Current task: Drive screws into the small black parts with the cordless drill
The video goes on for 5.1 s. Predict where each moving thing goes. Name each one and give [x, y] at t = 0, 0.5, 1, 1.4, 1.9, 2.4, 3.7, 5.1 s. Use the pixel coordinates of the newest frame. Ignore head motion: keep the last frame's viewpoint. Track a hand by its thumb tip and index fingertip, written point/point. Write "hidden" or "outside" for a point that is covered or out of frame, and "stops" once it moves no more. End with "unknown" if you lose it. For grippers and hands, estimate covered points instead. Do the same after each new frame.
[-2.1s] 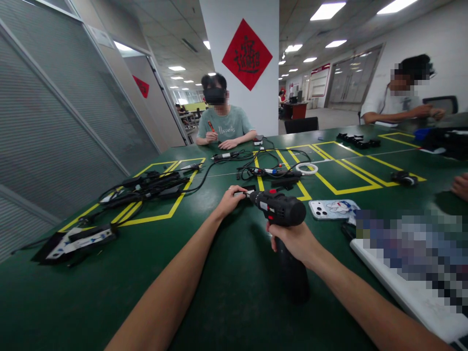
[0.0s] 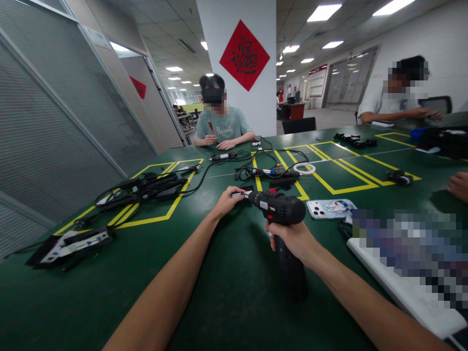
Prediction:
right hand: [270, 230]/[266, 230] [272, 228]/[270, 229] [270, 229]/[268, 229] [270, 230]/[267, 231] [275, 227]/[270, 226] [273, 234]/[268, 233] [263, 235]/[264, 234] [265, 238]/[264, 238]

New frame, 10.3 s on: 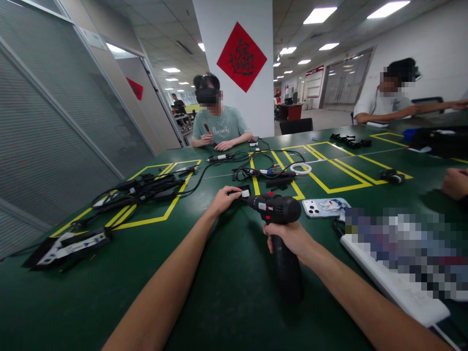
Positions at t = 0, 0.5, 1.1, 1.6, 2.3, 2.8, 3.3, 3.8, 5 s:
black cordless drill: [282, 229] [282, 230] [281, 230] [282, 230] [281, 230] [281, 231] [282, 231] [252, 258] [247, 270]
left hand: [240, 193]/[242, 192] [240, 194]/[242, 192] [240, 194]/[242, 192] [241, 196]/[242, 192] [241, 196]/[242, 191] [241, 197]/[242, 191] [241, 199]/[243, 192] [245, 203]/[244, 190] [245, 195]/[244, 186]
right hand: [266, 232]/[265, 232] [266, 231]/[265, 232] [266, 231]/[264, 232] [266, 231]/[264, 231] [265, 232]/[263, 232] [265, 232]/[263, 234] [264, 230]/[263, 226] [257, 269]/[254, 222] [239, 218]/[256, 198]

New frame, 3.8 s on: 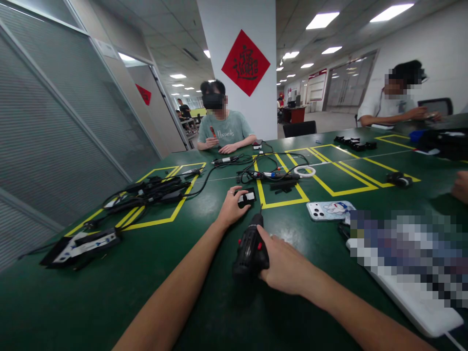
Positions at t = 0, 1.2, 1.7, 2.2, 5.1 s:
black cordless drill: [257, 259] [253, 272] stops
small black part with white label: [246, 197] [243, 197] [244, 195] [245, 196] [73, 309]
left hand: [249, 205]/[249, 192] [250, 197]/[249, 188] [273, 216]/[277, 208] [242, 203]/[243, 189] [232, 238]/[231, 208]
right hand: [262, 271]/[259, 224] [245, 219]/[261, 200] [272, 187]/[263, 193] [278, 195]/[272, 191] [245, 217]/[240, 211]

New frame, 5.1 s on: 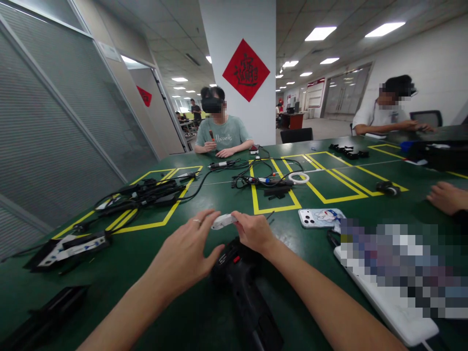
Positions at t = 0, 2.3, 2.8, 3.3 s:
small black part with white label: [50, 314] [50, 314] [44, 324] [38, 335]
white plastic piece: [223, 221] hidden hidden [34, 320]
right hand: [237, 223]/[232, 217] [241, 220]/[235, 215] [242, 220]/[235, 214] [243, 219]/[237, 204]

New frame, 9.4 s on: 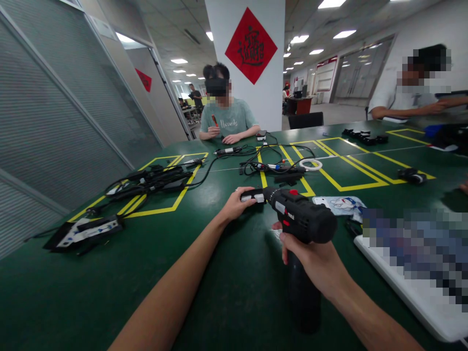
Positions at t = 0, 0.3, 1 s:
black cordless drill: [302, 242] [304, 252] [303, 250]
right hand: [281, 233]/[277, 231] [284, 245]/[279, 245] [286, 246]/[280, 245]

